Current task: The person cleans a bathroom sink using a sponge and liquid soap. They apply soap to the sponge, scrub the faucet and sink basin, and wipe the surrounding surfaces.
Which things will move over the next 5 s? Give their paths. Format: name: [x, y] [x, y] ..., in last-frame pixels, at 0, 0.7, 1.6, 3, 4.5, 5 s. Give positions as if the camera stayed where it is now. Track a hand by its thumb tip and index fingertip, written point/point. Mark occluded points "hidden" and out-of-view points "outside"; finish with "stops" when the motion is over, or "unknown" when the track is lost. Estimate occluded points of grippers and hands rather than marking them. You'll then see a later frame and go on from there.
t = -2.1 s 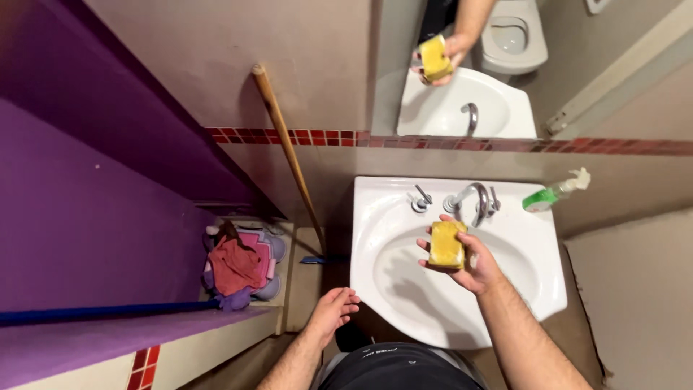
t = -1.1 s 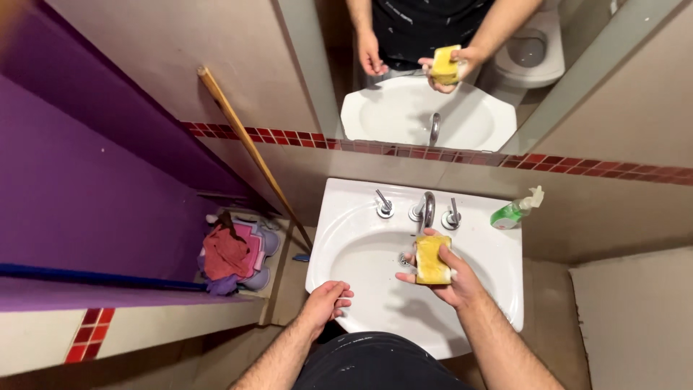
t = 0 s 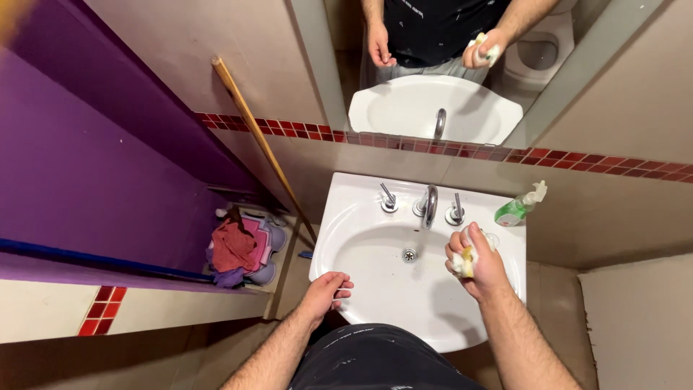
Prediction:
yellow and green sponge: [465, 262] [396, 252] [378, 231] [405, 195] [394, 200] [403, 226]
left hand: [341, 275]/[349, 279] [300, 259]/[308, 262] [291, 238]/[301, 242] [323, 224]/[329, 231] [392, 198]/[394, 196] [393, 198]/[397, 195]
right hand: [471, 223]/[468, 246] [399, 232]/[388, 231] [385, 205]/[378, 218] [395, 185]/[400, 188] [386, 202]/[397, 191] [404, 225]/[413, 216]

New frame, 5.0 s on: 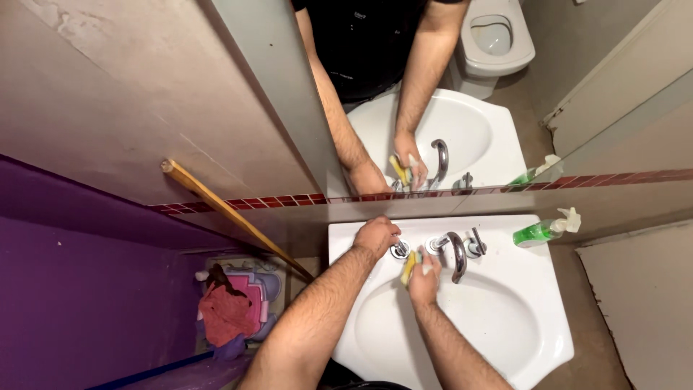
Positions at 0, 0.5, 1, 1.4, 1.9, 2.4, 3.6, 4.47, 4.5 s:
yellow and green sponge: [414, 265] [399, 272] [414, 253] [413, 259] [407, 254] [410, 255] [408, 260] [404, 243] [405, 243]
left hand: [398, 240]/[400, 234] [394, 243]/[394, 243] [394, 254]/[391, 247] [397, 262]/[395, 248] [395, 256]/[392, 251] [393, 259]/[388, 248] stops
right hand: [415, 265]/[421, 252] [394, 269]/[401, 265] [412, 255]/[420, 245] [411, 259]/[418, 250] [406, 262]/[407, 239] [410, 261]/[408, 244] [404, 269]/[411, 252] [405, 258]/[409, 233] [405, 258]/[407, 233]

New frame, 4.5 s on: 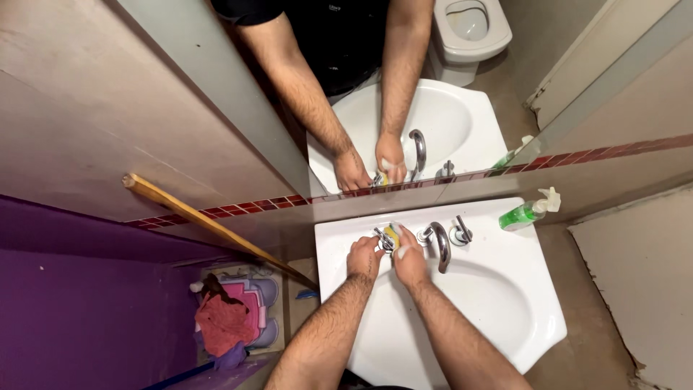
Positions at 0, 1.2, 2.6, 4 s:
yellow and green sponge: [394, 237] [399, 253] [412, 265] [415, 279]
left hand: [383, 252]/[380, 240] [384, 231]/[379, 224] [431, 231]/[437, 225] [423, 291]/[396, 265]
right hand: [396, 251]/[396, 226] [394, 259]/[402, 243] [408, 267]/[415, 258] [420, 289]/[415, 284]

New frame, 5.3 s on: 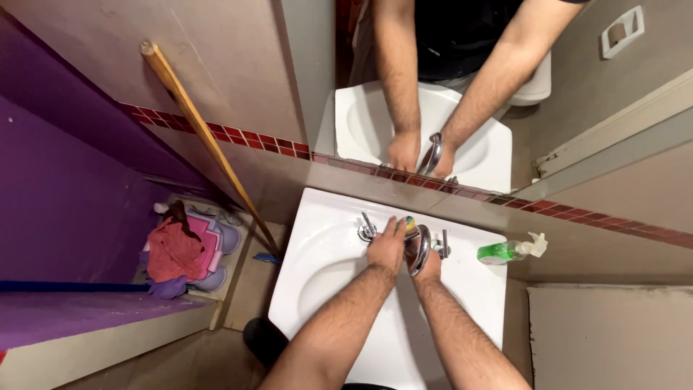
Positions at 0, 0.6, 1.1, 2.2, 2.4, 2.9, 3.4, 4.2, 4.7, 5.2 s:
yellow and green sponge: [407, 226] [403, 226] [402, 227] [396, 272] [410, 284] [424, 243] [411, 236] [430, 251] [411, 249] [408, 245]
left hand: [396, 247]/[402, 225] [400, 253]/[404, 233] [401, 252]/[401, 234] [407, 285]/[404, 272] [398, 289]/[400, 278] [406, 237]/[404, 223] [408, 237]/[403, 232] [393, 247]/[397, 241] [371, 302]/[375, 300] [367, 323]/[370, 322]
right hand: [408, 254]/[411, 252] [408, 250]/[412, 250] [411, 257]/[413, 255] [400, 278]/[399, 278] [412, 287]/[414, 280] [413, 262]/[432, 239] [408, 252]/[408, 234] [420, 260]/[435, 255] [402, 251]/[425, 221] [424, 223]/[408, 234]

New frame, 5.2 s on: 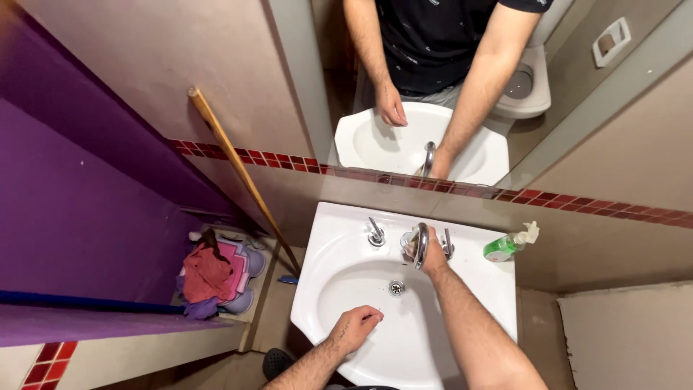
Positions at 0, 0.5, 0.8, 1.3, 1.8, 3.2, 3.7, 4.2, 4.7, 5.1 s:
yellow and green sponge: [413, 245] [421, 226] [417, 269] [441, 229] [415, 284] [420, 236] [422, 235] [413, 244] [407, 255] [403, 304]
left hand: [378, 316]/[381, 317] [378, 319]/[381, 320] [376, 316]/[379, 316] [369, 321]/[372, 322] [377, 309]/[381, 304] [408, 243]/[436, 226] [421, 241]/[433, 237] [410, 224]/[428, 238] [402, 252]/[402, 262] [405, 313]/[401, 296]
right hand: [425, 223]/[412, 235] [427, 246]/[412, 237] [414, 283]/[408, 272] [432, 221]/[440, 213] [400, 280]/[405, 284] [441, 280]/[434, 274] [465, 319]/[458, 312] [466, 331]/[457, 325] [464, 343]/[455, 336] [414, 307]/[402, 305]

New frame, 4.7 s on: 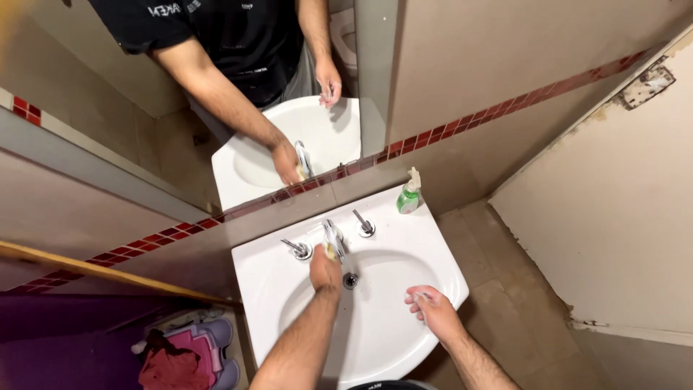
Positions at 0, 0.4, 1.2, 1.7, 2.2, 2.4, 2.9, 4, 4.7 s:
yellow and green sponge: [330, 250] [350, 294] [330, 220] [334, 243] [369, 212] [353, 211] [358, 216] [369, 231] [357, 217]
left hand: [325, 250]/[330, 259] [355, 302]/[347, 287] [315, 339]/[319, 342] [323, 321]/[326, 328] [327, 322]/[331, 327] [352, 310]/[353, 298] [367, 245]/[353, 228] [367, 241]/[359, 227] [369, 243]/[362, 233]
right hand: [415, 295]/[406, 294] [359, 292]/[350, 296] [336, 232]/[322, 208] [358, 262]/[325, 253] [379, 225]/[365, 207] [352, 221]/[351, 216] [356, 222]/[355, 204] [360, 229]/[364, 217] [352, 220]/[352, 205]

